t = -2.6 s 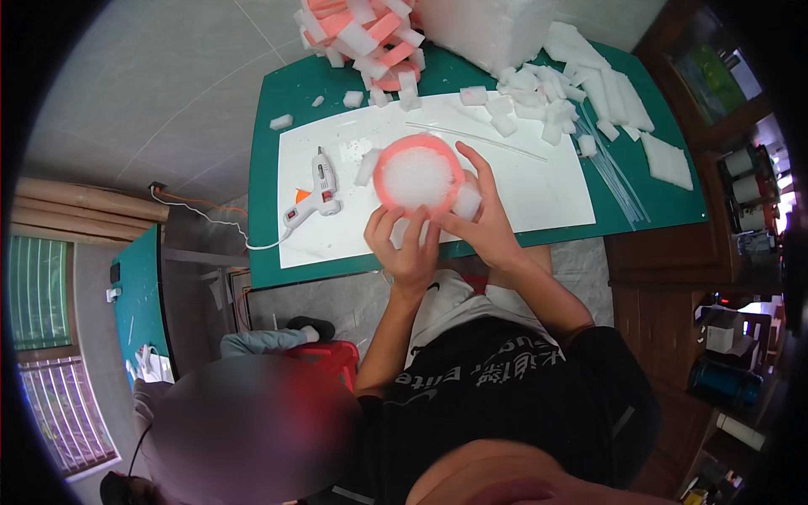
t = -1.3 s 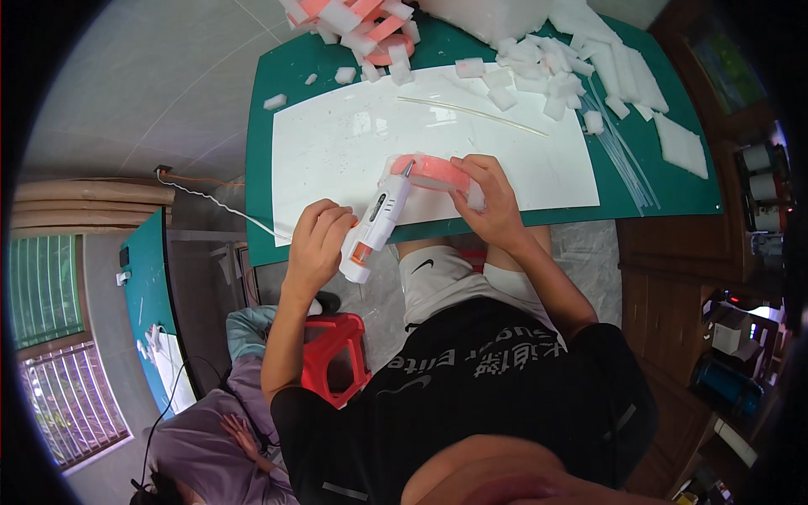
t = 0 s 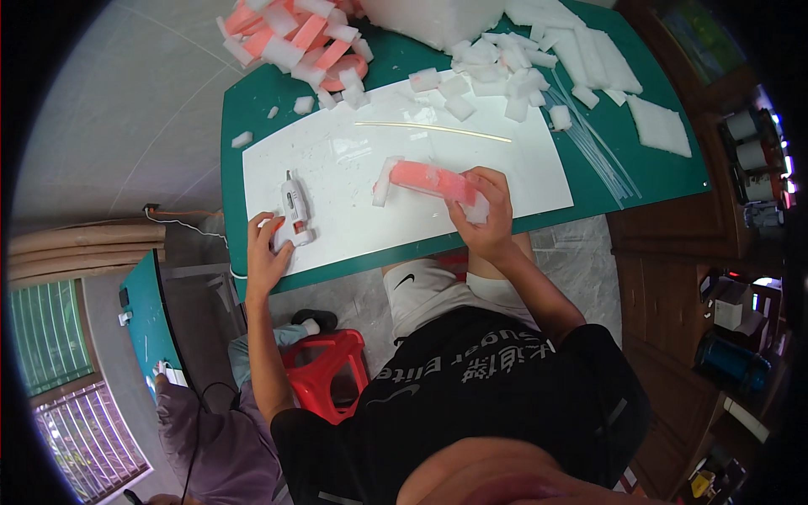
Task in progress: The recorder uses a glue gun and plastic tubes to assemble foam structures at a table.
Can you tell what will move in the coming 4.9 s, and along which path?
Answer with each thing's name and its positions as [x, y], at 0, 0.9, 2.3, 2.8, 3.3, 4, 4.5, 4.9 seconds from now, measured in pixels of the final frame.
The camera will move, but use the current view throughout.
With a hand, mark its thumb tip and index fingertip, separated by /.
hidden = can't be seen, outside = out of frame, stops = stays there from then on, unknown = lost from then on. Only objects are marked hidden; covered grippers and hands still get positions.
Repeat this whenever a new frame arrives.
pink foam ring with white centre: [432, 183] [485, 184] [457, 195] [446, 178] [424, 182] [369, 202] [371, 202] [367, 207]
white hot glue gun: [294, 212] [296, 209] [296, 209] [296, 209] [296, 209] [296, 209] [298, 207] [347, 267]
small white foam block: [460, 107] [464, 102] [436, 184] [407, 183] [395, 211] [378, 226] stops
left hand: [288, 245]/[281, 218] [454, 112]/[464, 103] [441, 198]/[435, 189] [422, 205]/[397, 171] [400, 216]/[382, 193] [273, 251]/[269, 224] [276, 238]/[278, 210] [306, 283]/[312, 260]
right hand: [451, 200]/[465, 174] [501, 203]/[519, 179] [472, 211]/[472, 182] [479, 191]/[494, 150] [441, 186]/[426, 164] [394, 210]/[373, 191] [393, 213]/[374, 170] [388, 216]/[369, 174]

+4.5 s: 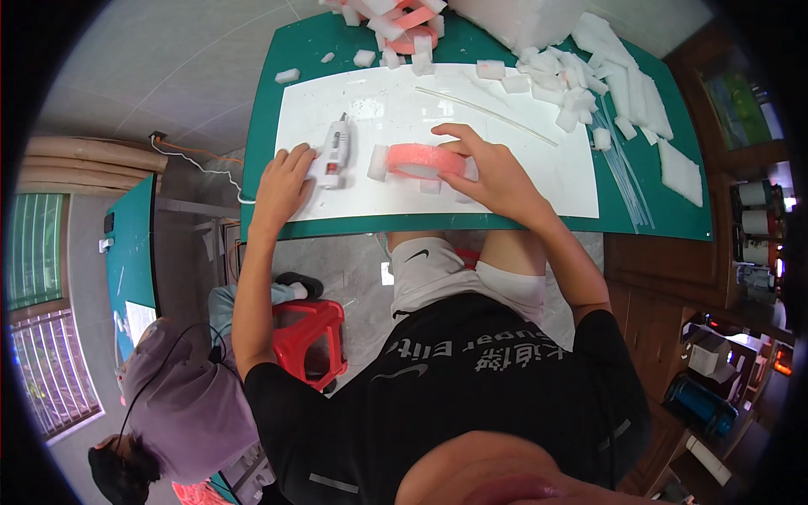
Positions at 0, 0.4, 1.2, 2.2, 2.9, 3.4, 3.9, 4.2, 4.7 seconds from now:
pink foam ring with white centre: [425, 162] [421, 165] [421, 167] [425, 164] [416, 163] [410, 164] [410, 163] [400, 161] [398, 130]
white hot glue gun: [333, 154] [381, 222] [307, 173] [315, 153] stops
small white foam block: [431, 186] [428, 187] [429, 186] [431, 183] [428, 184] [427, 184] [425, 185] [429, 183] [396, 177]
small white foam block: [515, 85] [515, 85] [515, 85] [515, 83] [458, 132] [423, 164] [422, 155] [418, 160] [398, 88]
left hand: [300, 181]/[312, 151] [329, 230]/[347, 205] [287, 199]/[295, 168] [404, 182]/[398, 159] [413, 177]/[407, 154] [414, 176]/[409, 155] [412, 171]/[411, 150] [405, 167]/[404, 143] [370, 140]/[380, 136]
right hand: [444, 178]/[437, 132] [438, 180]/[432, 134] [435, 183]/[432, 139] [507, 89]/[519, 71] [485, 151]/[469, 117] [445, 180]/[420, 158] [456, 180]/[411, 139] [446, 184]/[402, 136] [491, 143]/[481, 100]

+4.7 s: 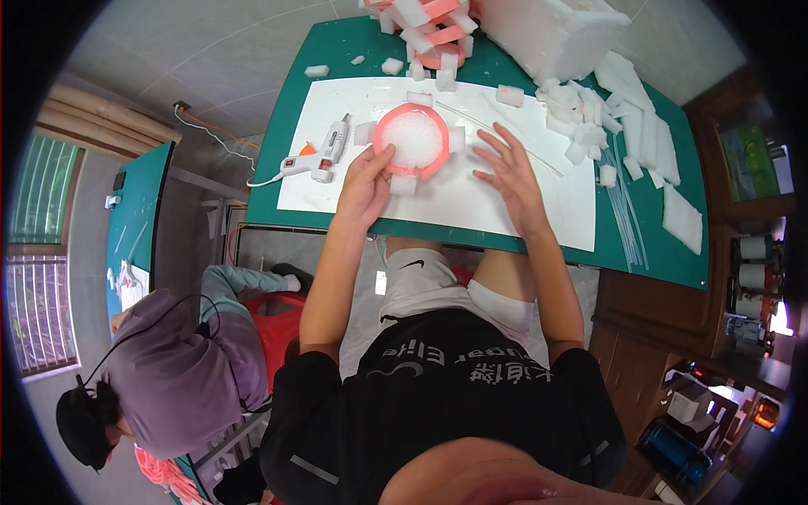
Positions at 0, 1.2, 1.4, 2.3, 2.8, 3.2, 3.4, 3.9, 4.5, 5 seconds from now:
pink foam ring with white centre: [412, 139] [315, 54] [332, 39] [352, 44] stops
small white foam block: [404, 184] [310, 75] [326, 57] hidden hidden hidden hidden hidden hidden hidden
small white foam block: [419, 100] [321, 26] [338, 15] hidden hidden hidden hidden hidden hidden hidden
left hand: [385, 145]/[395, 143] [301, 59]/[299, 64] [321, 40]/[315, 47] [274, 150]/[263, 143] [308, 173]/[295, 163] [318, 175]/[305, 163] [321, 176]/[309, 164] [328, 177]/[318, 165] [299, 184]/[300, 184] [306, 180]/[307, 178]
right hand: [498, 165]/[496, 123] [492, 199]/[495, 175] [493, 199]/[494, 178] [572, 221]/[581, 214] [561, 429]/[568, 444] [574, 450]/[586, 460] [572, 457]/[587, 463] [572, 412]/[597, 401] [559, 212]/[568, 202] [567, 205]/[572, 200]

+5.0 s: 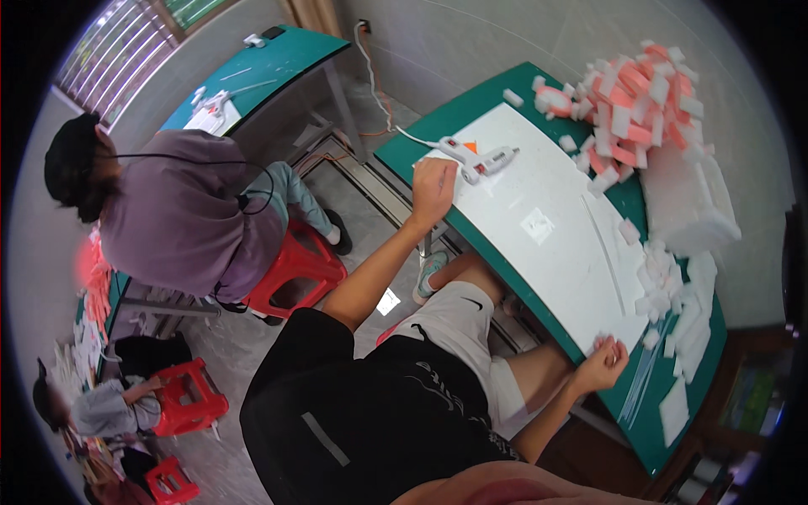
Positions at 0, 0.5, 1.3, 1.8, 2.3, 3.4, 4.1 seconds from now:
white hot glue gun: [484, 163] [484, 163] [484, 156] [485, 114] [486, 109] [507, 161] [508, 156]
left hand: [452, 167]/[453, 166] [451, 161]/[453, 153] [446, 151]/[478, 140] [477, 130]/[474, 119] [479, 127]/[475, 117] [487, 173]/[498, 149] [572, 202]/[586, 203]
right hand: [610, 340]/[615, 339] [609, 330]/[608, 326] [603, 331]/[603, 329] [600, 336]/[600, 334] [599, 337]/[599, 336] [595, 335]/[596, 333] [643, 336]/[661, 331]

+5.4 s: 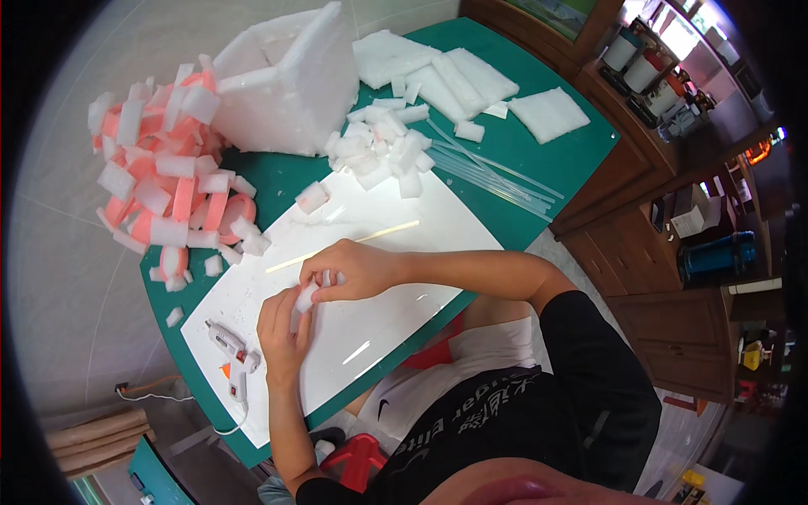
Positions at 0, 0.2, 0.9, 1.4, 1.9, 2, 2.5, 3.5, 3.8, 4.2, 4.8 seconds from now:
right hand: [318, 303]/[311, 286] [317, 303]/[310, 287] [320, 301]/[316, 286] [323, 305]/[321, 286] [324, 307]/[320, 287] [326, 309]/[322, 290] [328, 314]/[329, 295] [324, 315]/[325, 292] [324, 316]/[325, 292] [323, 315]/[321, 291] [324, 315]/[329, 294]

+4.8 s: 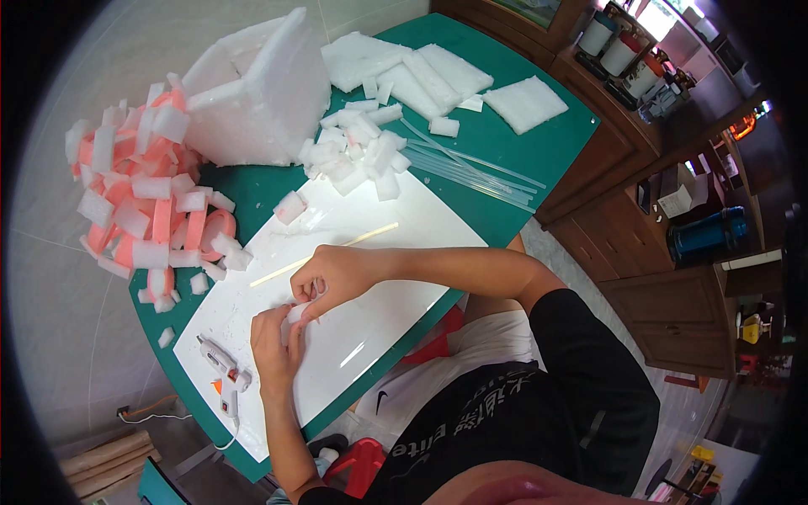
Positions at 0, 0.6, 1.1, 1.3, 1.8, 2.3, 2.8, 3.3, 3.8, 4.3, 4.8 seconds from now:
small squarish white foam block: [298, 312] [297, 312] [295, 310] [296, 311] [303, 300] [309, 297] [309, 293] [312, 288] [311, 279] stops
left hand: [300, 322]/[287, 307] [299, 322]/[287, 308] [297, 321]/[284, 309] [296, 321]/[284, 309] [308, 314]/[291, 301] [313, 311]/[298, 298] [314, 309]/[298, 296] [318, 305]/[305, 293] [312, 297]/[300, 288] [317, 297]/[307, 289] [313, 299]/[299, 290]
right hand: [310, 325]/[313, 304] [310, 325]/[311, 303] [308, 324]/[307, 301] [308, 323]/[307, 301] [314, 303]/[308, 288] [319, 302]/[314, 287] [318, 298]/[313, 285] [325, 292]/[322, 280] [326, 277]/[318, 268] [330, 281]/[324, 271] [327, 279]/[317, 269]

